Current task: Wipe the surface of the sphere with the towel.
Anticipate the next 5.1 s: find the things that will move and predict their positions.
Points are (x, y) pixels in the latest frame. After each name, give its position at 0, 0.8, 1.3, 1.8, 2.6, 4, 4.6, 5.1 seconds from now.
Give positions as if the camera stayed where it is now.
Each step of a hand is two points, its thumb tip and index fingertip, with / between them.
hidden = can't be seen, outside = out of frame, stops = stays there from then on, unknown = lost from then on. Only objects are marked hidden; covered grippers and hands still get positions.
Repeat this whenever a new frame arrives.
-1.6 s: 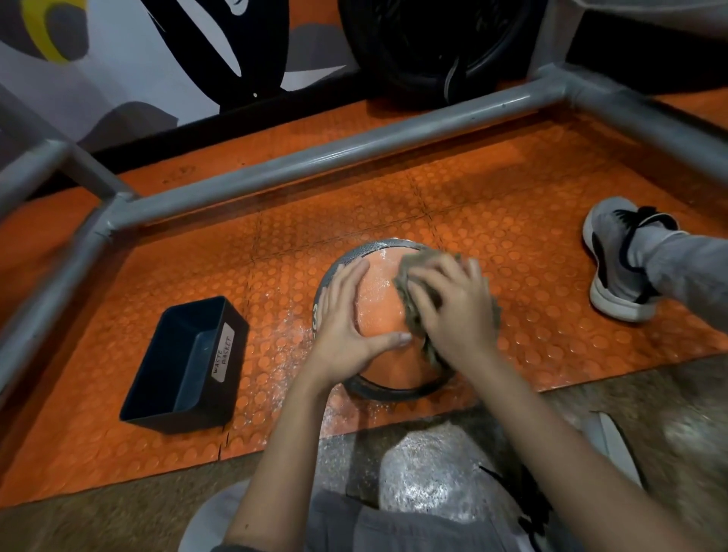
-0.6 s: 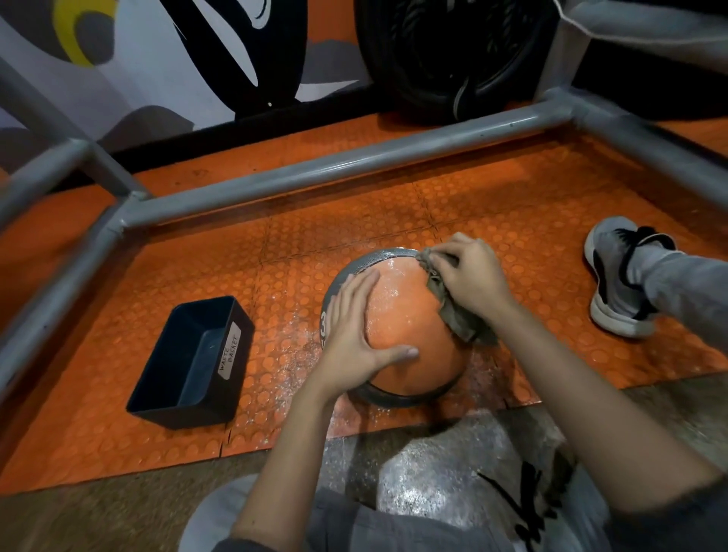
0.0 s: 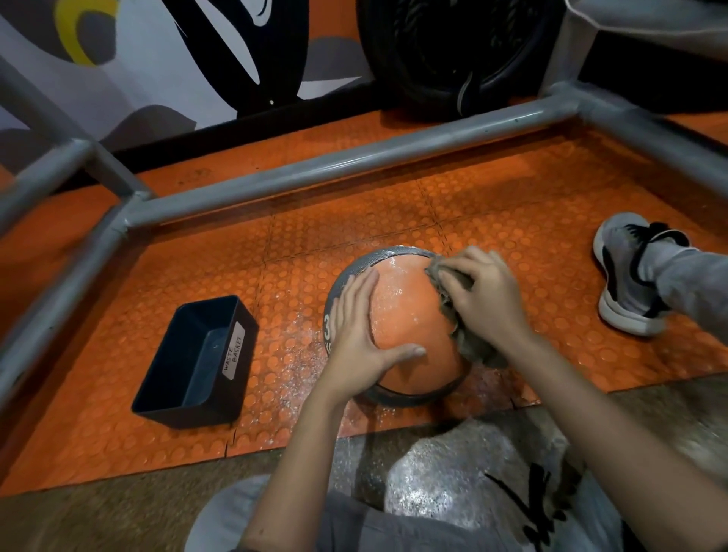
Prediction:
olive green towel: (466, 319) (435, 317) (434, 320) (423, 313) (475, 317) (446, 333) (453, 322) (453, 314)
left hand: (431, 347)/(384, 267) (432, 351)/(377, 268) (429, 347)/(378, 265) (422, 349)/(382, 271) (425, 341)/(380, 260) (419, 337)/(379, 262) (424, 324)/(379, 249) (419, 324)/(381, 249)
right hand: (441, 266)/(435, 265) (402, 302)/(400, 297) (405, 289)/(401, 285) (385, 309)/(383, 306) (445, 272)/(441, 269) (400, 316)/(395, 313) (413, 286)/(409, 281) (413, 269)/(407, 264)

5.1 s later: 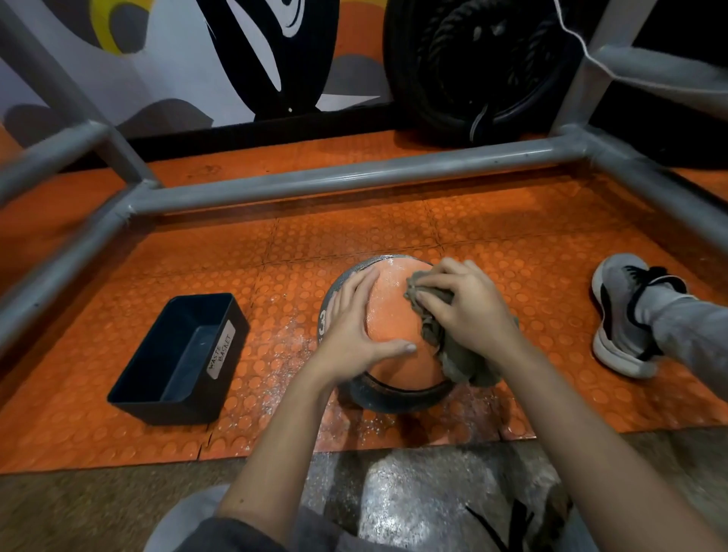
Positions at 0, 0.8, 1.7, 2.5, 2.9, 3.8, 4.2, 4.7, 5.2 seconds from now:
orange and grey medicine ball: (396, 332) (394, 333) (397, 341) (394, 344) (377, 348) stops
olive green towel: (450, 336) (450, 369) (460, 336) (467, 352) (412, 361) (408, 378) (444, 380) (445, 375) (396, 352)
left hand: (415, 342)/(384, 263) (418, 341)/(385, 264) (411, 347)/(389, 280) (391, 290)/(393, 273) (364, 281)/(367, 271) (349, 293)/(352, 281) (355, 294)/(356, 280) (364, 300)/(365, 283) (379, 326)/(370, 329)
right hand: (415, 286)/(409, 280) (416, 329)/(410, 320) (442, 285)/(439, 280) (470, 312)/(461, 297) (413, 336)/(405, 320) (410, 330)/(404, 315) (455, 327)/(448, 321) (449, 320)/(444, 312) (441, 303)/(425, 287)

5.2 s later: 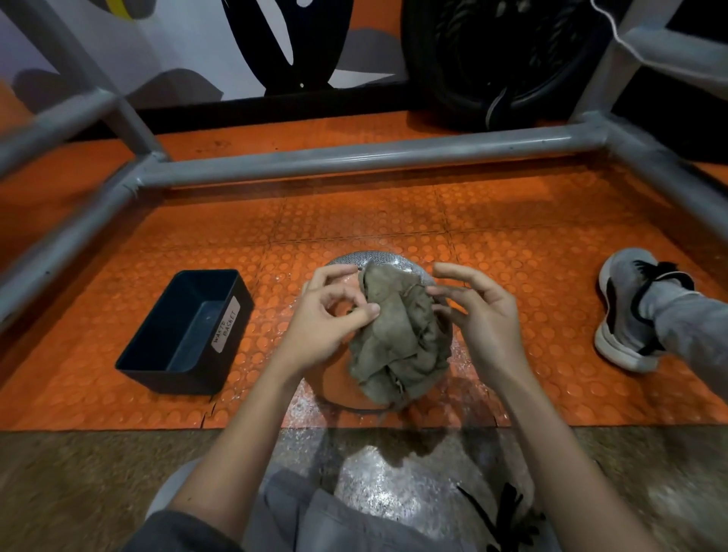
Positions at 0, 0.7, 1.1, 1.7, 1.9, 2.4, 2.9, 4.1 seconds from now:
olive green towel: (398, 335) (331, 333) (341, 331) (319, 329) (352, 349) (342, 349) (337, 356) (317, 338)
left hand: (382, 309)/(373, 311) (320, 306)/(333, 284) (351, 309)/(356, 281) (331, 280)/(329, 272) (370, 334)/(371, 313) (364, 319)/(371, 308) (364, 332)/(372, 322) (335, 283)/(338, 278)
right hand: (445, 289)/(430, 273) (399, 315)/(389, 285) (400, 292)/(388, 286) (382, 356)/(376, 253) (370, 365)/(371, 254) (364, 374)/(362, 260) (362, 385)/(354, 268) (367, 374)/(362, 264)

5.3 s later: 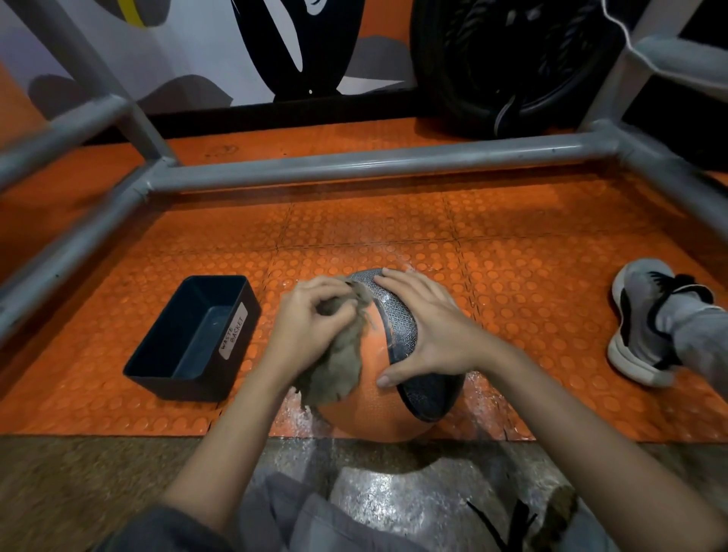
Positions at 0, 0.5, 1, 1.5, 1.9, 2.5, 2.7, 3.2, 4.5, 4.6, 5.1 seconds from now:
olive green towel: (334, 351) (326, 347) (326, 346) (320, 341) (341, 353) (321, 344) (354, 366) (354, 358) (324, 340) (339, 342) (309, 337)
left hand: (357, 298)/(361, 295) (348, 290)/(353, 287) (350, 290)/(350, 286) (336, 282)/(344, 280) (370, 302)/(372, 296) (341, 286)/(343, 282) (384, 323)/(388, 316) (385, 313)/(387, 306) (340, 282)/(351, 275) (368, 291)/(378, 284) (320, 287)/(331, 297)

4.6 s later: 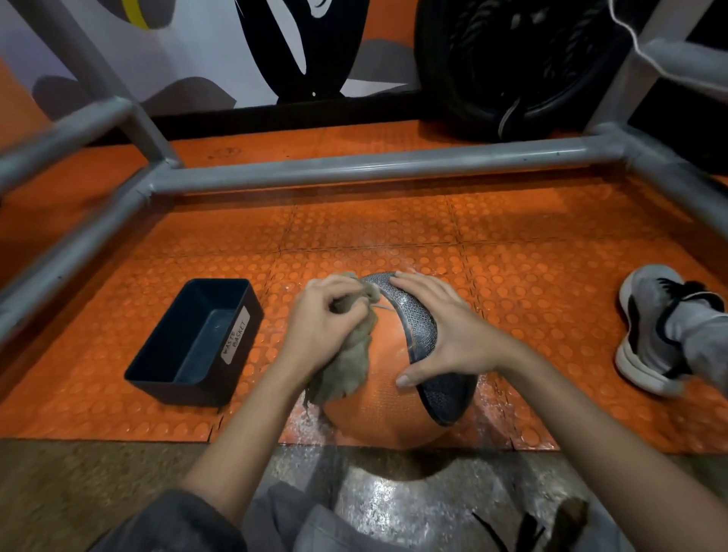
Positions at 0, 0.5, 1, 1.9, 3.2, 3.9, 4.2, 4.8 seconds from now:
olive green towel: (344, 349) (312, 343) (359, 362) (329, 341) (359, 346) (360, 356) (331, 334) (357, 365)
left hand: (373, 297)/(384, 290) (324, 292)/(334, 302) (389, 318)/(395, 309) (354, 282)/(358, 281) (385, 288)/(393, 288) (397, 315)/(403, 308) (353, 275)/(356, 280) (401, 340)/(406, 331)
right hand: (394, 388)/(384, 276) (392, 390)/(381, 278) (390, 383)/(383, 274) (395, 385)/(391, 271) (396, 380)/(389, 273) (399, 384)/(395, 272) (395, 382)/(389, 272) (403, 374)/(398, 269)

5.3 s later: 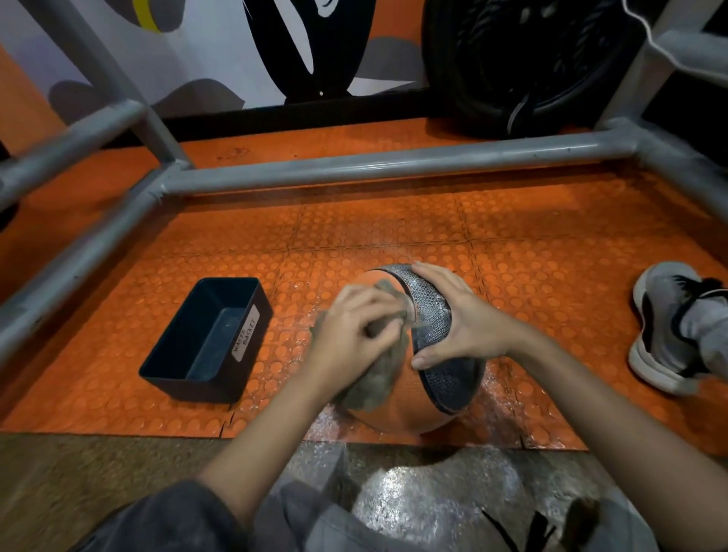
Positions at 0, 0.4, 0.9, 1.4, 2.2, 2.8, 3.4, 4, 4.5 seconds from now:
olive green towel: (367, 355) (356, 334) (362, 336) (363, 341) (342, 334) (365, 364) (369, 352) (319, 347) (369, 350)
left hand: (403, 317)/(406, 309) (378, 272)/(388, 271) (383, 276)/(384, 276) (382, 285)/(392, 279) (357, 277)/(365, 281) (411, 349)/(416, 331) (401, 311)/(408, 304) (324, 299)/(328, 311) (366, 282)/(368, 289)
right hand: (410, 364)/(406, 264) (405, 376)/(401, 267) (406, 380)/(399, 270) (411, 380)/(398, 273) (407, 378)/(398, 270) (413, 374)/(404, 268) (411, 376)/(402, 269) (409, 372)/(398, 266) (423, 339)/(411, 276)

